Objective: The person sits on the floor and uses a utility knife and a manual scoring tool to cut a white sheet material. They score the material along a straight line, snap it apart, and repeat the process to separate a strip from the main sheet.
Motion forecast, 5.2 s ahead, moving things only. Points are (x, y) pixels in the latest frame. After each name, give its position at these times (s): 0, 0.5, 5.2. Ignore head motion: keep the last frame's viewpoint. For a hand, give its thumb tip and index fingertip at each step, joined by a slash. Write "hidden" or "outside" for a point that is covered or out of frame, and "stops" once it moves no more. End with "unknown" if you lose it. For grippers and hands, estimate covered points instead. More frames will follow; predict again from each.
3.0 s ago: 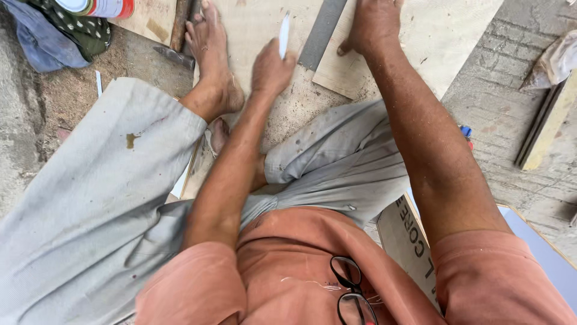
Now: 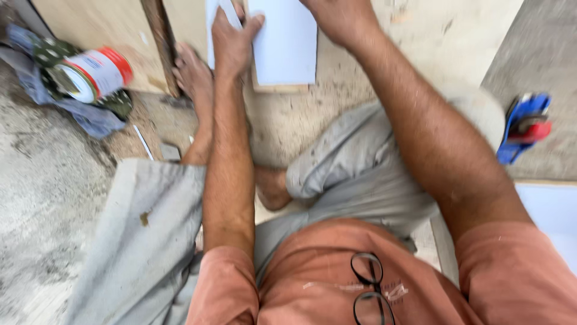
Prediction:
white utility knife: (231, 14) (229, 13) (290, 65)
wide white laminate sheet: (285, 38) outside outside
left hand: (263, 17)/(244, 14) (265, 21)/(246, 23) (313, 72)/(297, 49)

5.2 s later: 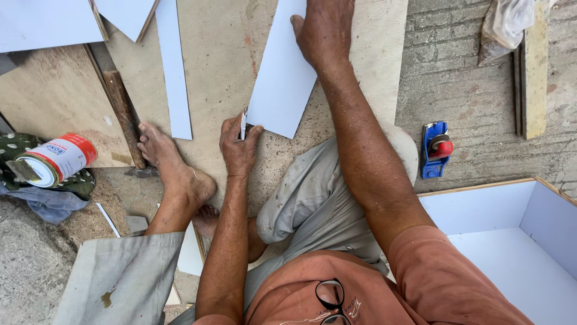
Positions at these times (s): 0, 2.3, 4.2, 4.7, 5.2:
white utility knife: (243, 125) (241, 120) (240, 74) (233, 82) (251, 95)
wide white laminate sheet: (287, 68) (285, 79) (329, 52) (316, 58) (347, 56)
rectangular plywood piece: hidden hidden (266, 105) (260, 110) (254, 70)
left hand: (263, 128)/(247, 112) (261, 124)/(247, 109) (253, 85)/(242, 66) (248, 90)/(238, 73) (272, 99)/(253, 85)
right hand: (293, 20)/outside (292, 29)/(308, 26) unknown

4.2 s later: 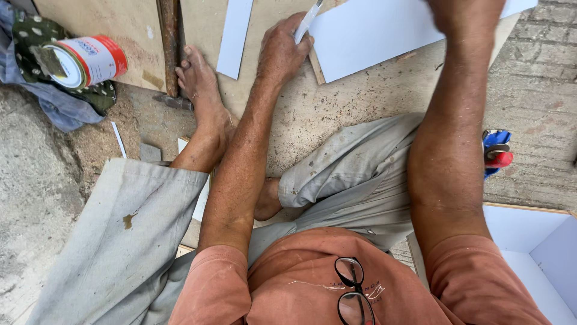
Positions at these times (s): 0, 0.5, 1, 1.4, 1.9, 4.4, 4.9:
white utility knife: (307, 22) (299, 29) (312, 50) (319, 33) (291, 111) stops
wide white laminate sheet: (406, 25) (390, 28) (427, 35) (428, 54) (428, 54) (424, 60) (426, 59)
rectangular plywood piece: (316, 67) (311, 70) (318, 23) (336, 20) (331, 24) (323, 34) hidden
narrow white laminate strip: (235, 36) (235, 36) (235, 36) (235, 36) (236, 28) (305, 43) (320, 39)
left hand: (311, 40)/(305, 15) (305, 44)/(300, 21) (328, 61)/(312, 40) (333, 48)/(320, 26) (251, 58)/(220, 33) (293, 44)/(293, 33) (318, 28)/(308, 28)

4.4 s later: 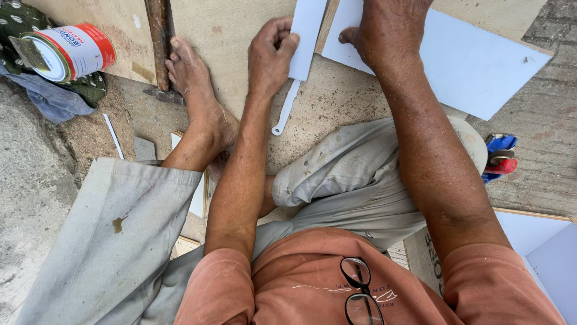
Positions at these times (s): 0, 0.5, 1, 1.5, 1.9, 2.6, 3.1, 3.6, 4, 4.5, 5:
wide white laminate sheet: (433, 56) (430, 55) (424, 55) (434, 55) (437, 56) (429, 47) (420, 52) stops
rectangular plywood piece: (326, 25) hidden hidden hidden hidden (333, 20) (524, 90) (531, 88) (526, 85) stops
narrow white laminate strip: (307, 36) (322, 31) (322, 31) (324, 33) (325, 33) (246, 14) outside stops
blue and red hand plane: (499, 157) (499, 157) (499, 157) (499, 157) (499, 157) (499, 157) (499, 157) (499, 157) (511, 146) (522, 134) (280, 100)
left hand: (294, 35)/(294, 23) (321, 19)/(311, 19) (337, 32)/(315, 10) (342, 34)/(320, 13) (338, 53)/(324, 16) (248, 22)/outside (318, 48)/(318, 29) (318, 45)/(315, 24) (303, 35)/(299, 19) (308, 52)/(303, 36) (277, 75)/(306, 39)
right hand: (342, 37)/outside (347, 40)/outside (350, 26)/outside outside outside (359, 14)/outside (329, 57)/outside (333, 68)/outside (523, 96)/outside (535, 121)/(565, 123) (315, 68)/(280, 55)

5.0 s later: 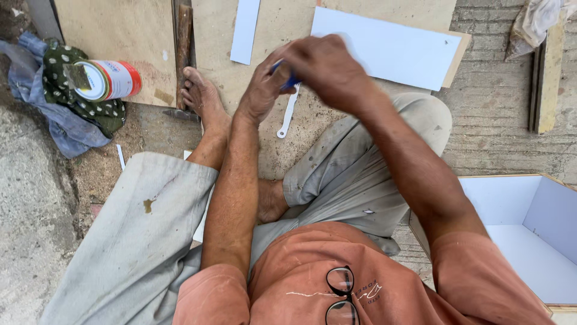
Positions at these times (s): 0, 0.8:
blue and red hand plane: (287, 75) (267, 70)
left hand: (280, 67)/(295, 53) (276, 95)/(258, 68)
right hand: (305, 71)/(280, 56) (313, 37)/(309, 10)

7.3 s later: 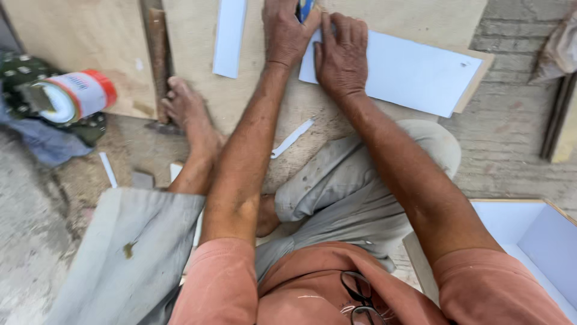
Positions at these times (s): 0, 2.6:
narrow white laminate strip: (230, 36) (305, 69)
left hand: (320, 2)/outside (301, 46)/(299, 52)
right hand: (318, 44)/(328, 12) (331, 50)/(339, 29)

